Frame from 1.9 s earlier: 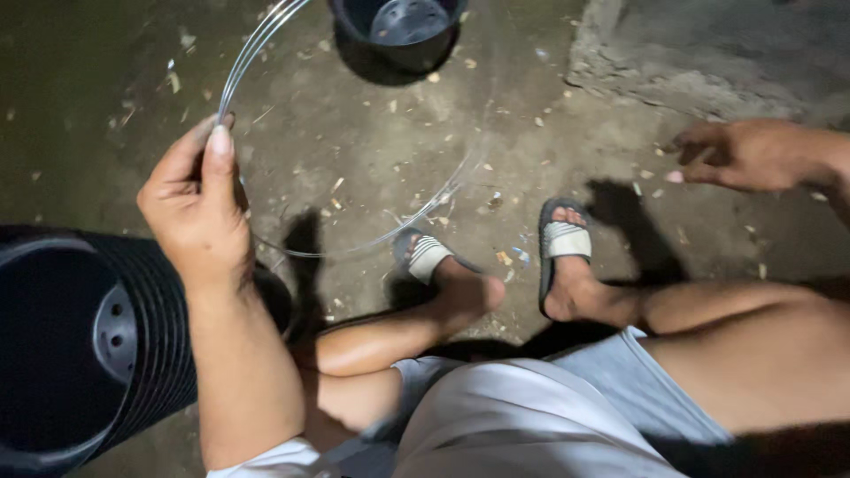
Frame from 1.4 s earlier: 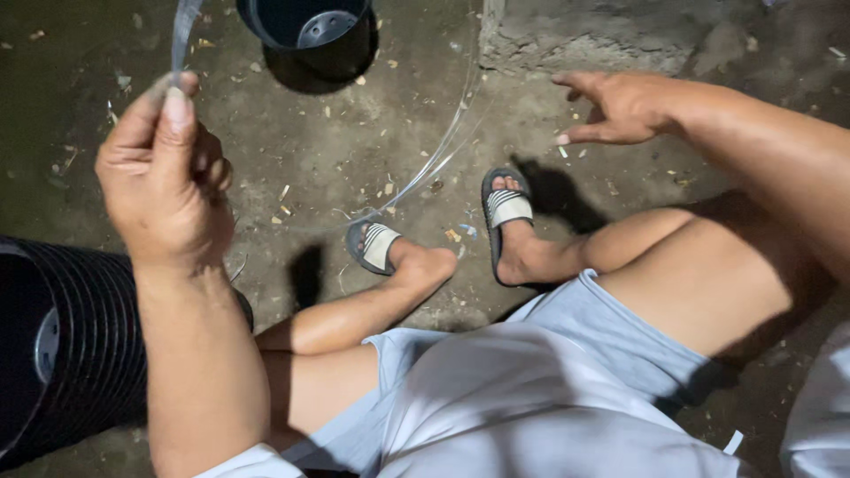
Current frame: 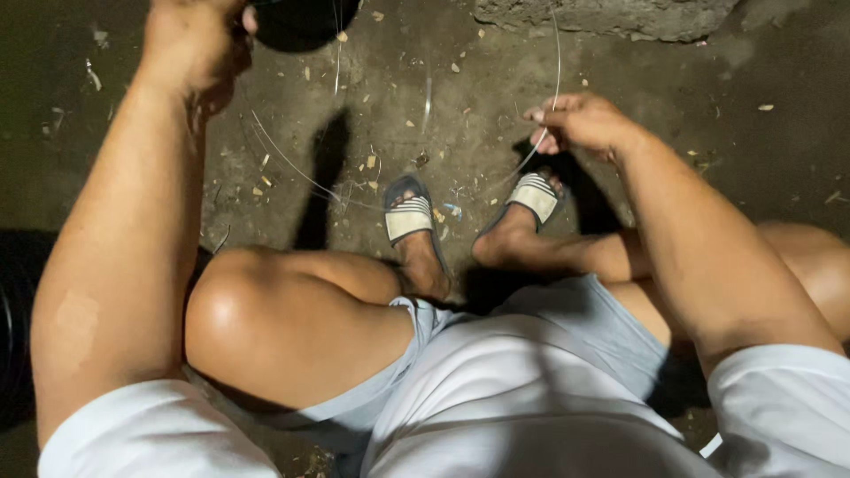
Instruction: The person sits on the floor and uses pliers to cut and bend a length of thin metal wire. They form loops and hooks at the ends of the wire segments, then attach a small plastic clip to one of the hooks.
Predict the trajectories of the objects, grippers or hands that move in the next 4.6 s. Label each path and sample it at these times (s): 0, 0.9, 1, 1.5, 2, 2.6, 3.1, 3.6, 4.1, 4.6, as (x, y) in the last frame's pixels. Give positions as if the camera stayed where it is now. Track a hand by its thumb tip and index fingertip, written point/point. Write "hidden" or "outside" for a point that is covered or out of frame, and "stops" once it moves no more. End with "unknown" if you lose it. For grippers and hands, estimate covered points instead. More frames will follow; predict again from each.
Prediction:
coil of thin metal wire: (392, 106) (363, 105) (361, 107) (350, 86) (365, 101) (385, 74) (394, 76) (386, 82) (389, 83) (376, 89)
left hand: outside/(250, 5) (266, 45)/(270, 40) (266, 45)/(270, 48) (361, 58)/(368, 18) (467, 80)/(453, 72) (521, 109)/(536, 91) (495, 87)/(511, 66) (527, 92)/(558, 75) (518, 76)/(545, 60) outside
right hand: (539, 115)/(529, 121) (576, 137)/(571, 137) (578, 138)/(573, 137) (548, 133)/(536, 130) (562, 124)/(550, 131) (576, 112)/(573, 106) (679, 87)/(674, 77) (693, 93)/(691, 81) (655, 92)/(647, 75) outside

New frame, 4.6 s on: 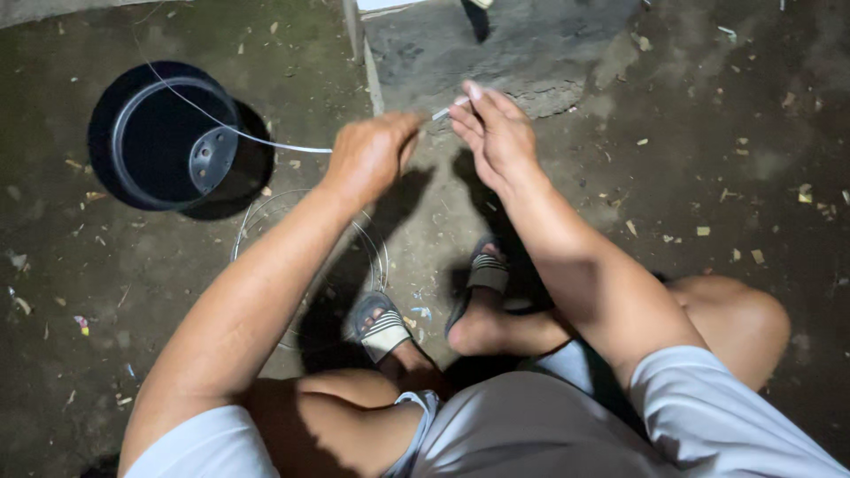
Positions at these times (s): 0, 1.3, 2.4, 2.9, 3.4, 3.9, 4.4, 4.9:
coil of thin metal wire: (312, 252) (315, 229) (308, 240) (332, 231) (337, 235) (328, 245) stops
left hand: (414, 139)/(419, 117) (359, 20)/(353, 13) (417, 80)/(414, 74) (378, 48)/(372, 42) (365, 36)/(363, 31) (365, 39)/(359, 35) (372, 42)/(367, 35) (438, 108)/(433, 101)
right hand: (478, 93)/(469, 87) outside/(428, 16) (433, 83)/(432, 68) outside outside outside outside (648, 57)/(641, 41)

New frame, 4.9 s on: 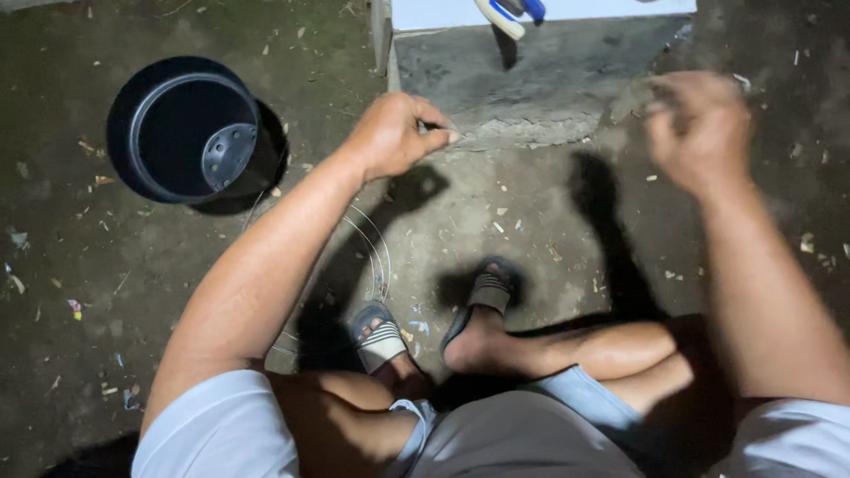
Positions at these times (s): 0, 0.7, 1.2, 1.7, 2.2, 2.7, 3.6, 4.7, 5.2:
coil of thin metal wire: (325, 266) (309, 271) (342, 255) (355, 246) (350, 248) (336, 251) (312, 238) (310, 244) (305, 250)
blue and cream handled pliers: (509, 13) (509, 13) (509, 13) (509, 13) (509, 13) (509, 13) (509, 13) (484, 59) (430, 272)
left hand: (450, 140)/(445, 131) (488, 157)/(482, 146) (416, 96)/(410, 91) (391, 75)/(385, 71) (390, 67)/(389, 64) (393, 135)/(390, 129) (383, 228)/(378, 223) (380, 231)/(379, 224) (392, 222)/(390, 214)
right hand: (664, 110)/(658, 94) (521, 163)/(522, 156) (684, 58)/(683, 53) (708, 33)/(723, 18) (720, 33)/(727, 30) (636, 47)/(650, 43) outside (486, 86)/(509, 90) (447, 282)/(441, 300)

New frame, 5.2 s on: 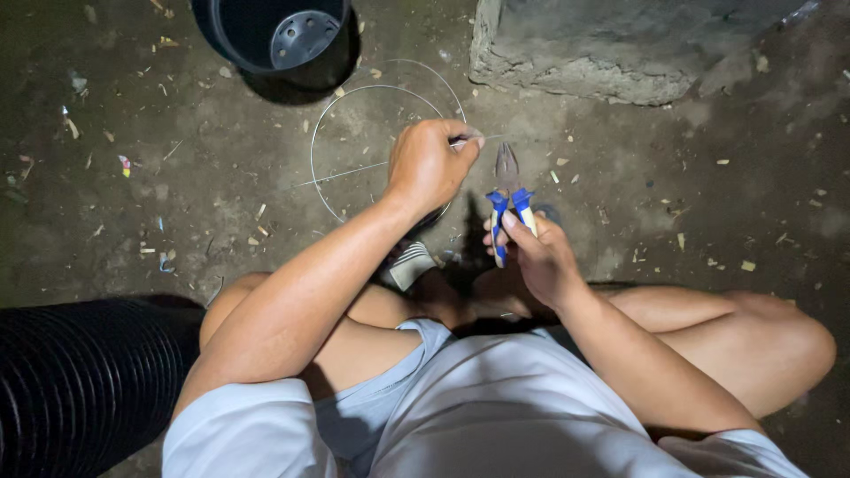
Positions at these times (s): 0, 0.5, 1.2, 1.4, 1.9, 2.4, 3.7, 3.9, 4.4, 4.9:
thin metal wire segment: hidden hidden hidden (399, 175) (480, 156) (441, 121) (485, 105) (425, 116) (224, 138) (362, 244)
blue and cream handled pliers: (510, 199) (492, 189) (488, 185) (488, 190) (465, 221) (655, 131) (629, 160) (567, 197) (606, 221) (486, 270)
left hand: (477, 141)/(473, 135) (474, 157)/(470, 149) (473, 161)/(474, 155) (493, 168)/(479, 116) (480, 162)/(479, 160) (427, 130)/(426, 132) (444, 102)/(460, 98) (389, 77)/(414, 74) (64, 43)/(85, 29) (414, 87)/(430, 93)
right hand: (510, 219)/(498, 237) (481, 208)/(474, 211) (478, 201)/(482, 202) (475, 206)/(478, 201) (453, 237)/(459, 229) (630, 150)/(631, 130) (624, 195)/(633, 158) (572, 224)/(573, 187) (611, 243)/(605, 213) (512, 269)/(485, 248)

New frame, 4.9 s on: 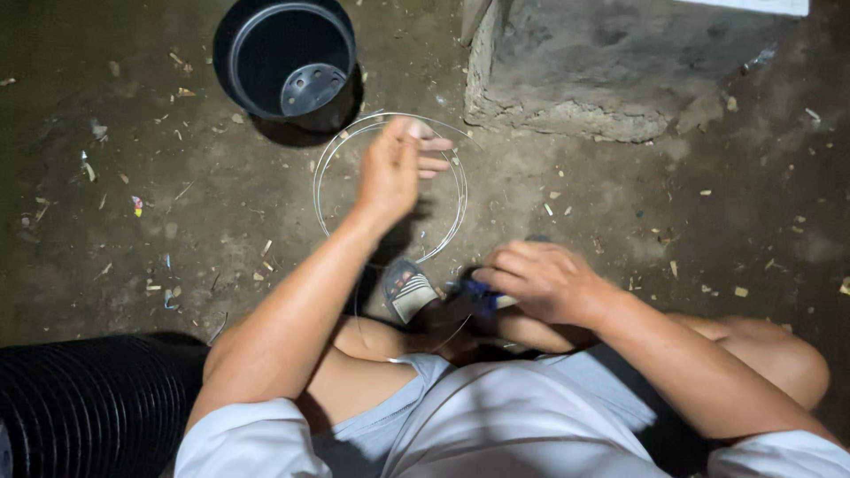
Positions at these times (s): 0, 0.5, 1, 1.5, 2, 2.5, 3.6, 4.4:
thin metal wire segment: (365, 272) (409, 243) (415, 222) (450, 242) (437, 238) (438, 219) (436, 216) (425, 223)
blue and cream handled pliers: (481, 292) (469, 291) (545, 170) (571, 136) (526, 161) (518, 174) (517, 168) (506, 194)
left hand: (413, 129)/(428, 134) (440, 139)/(463, 140) (430, 136)/(438, 130) (488, 183)/(499, 196) (479, 176)/(485, 187) (470, 168)/(469, 166) (464, 169)/(461, 163) (463, 165)/(463, 161)
right hand: (508, 293)/(482, 273) (487, 293)/(459, 277) (503, 198)/(513, 172) (516, 168)/(527, 146) (525, 181)/(526, 150) (514, 195)/(499, 190) (505, 188)/(505, 173) (500, 210)/(503, 178)

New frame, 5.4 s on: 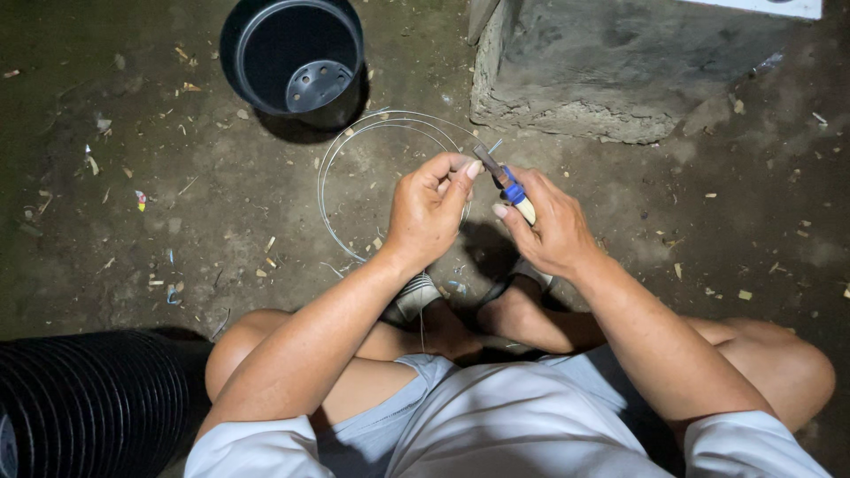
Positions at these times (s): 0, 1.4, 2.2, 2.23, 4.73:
thin metal wire segment: (438, 223) (435, 224) (466, 165) (472, 160) hidden
blue and cream handled pliers: (510, 190) (501, 190) (519, 157) (524, 151) (493, 261)
left hand: (475, 170)/(480, 175) (464, 162)/(474, 171) (489, 123)/(494, 131) (496, 117)/(500, 126) unknown
right hand: (500, 209)/(507, 172) (507, 210)/(518, 188) (526, 177)/(530, 157) (530, 173)/(535, 153) (516, 268)/(508, 257)

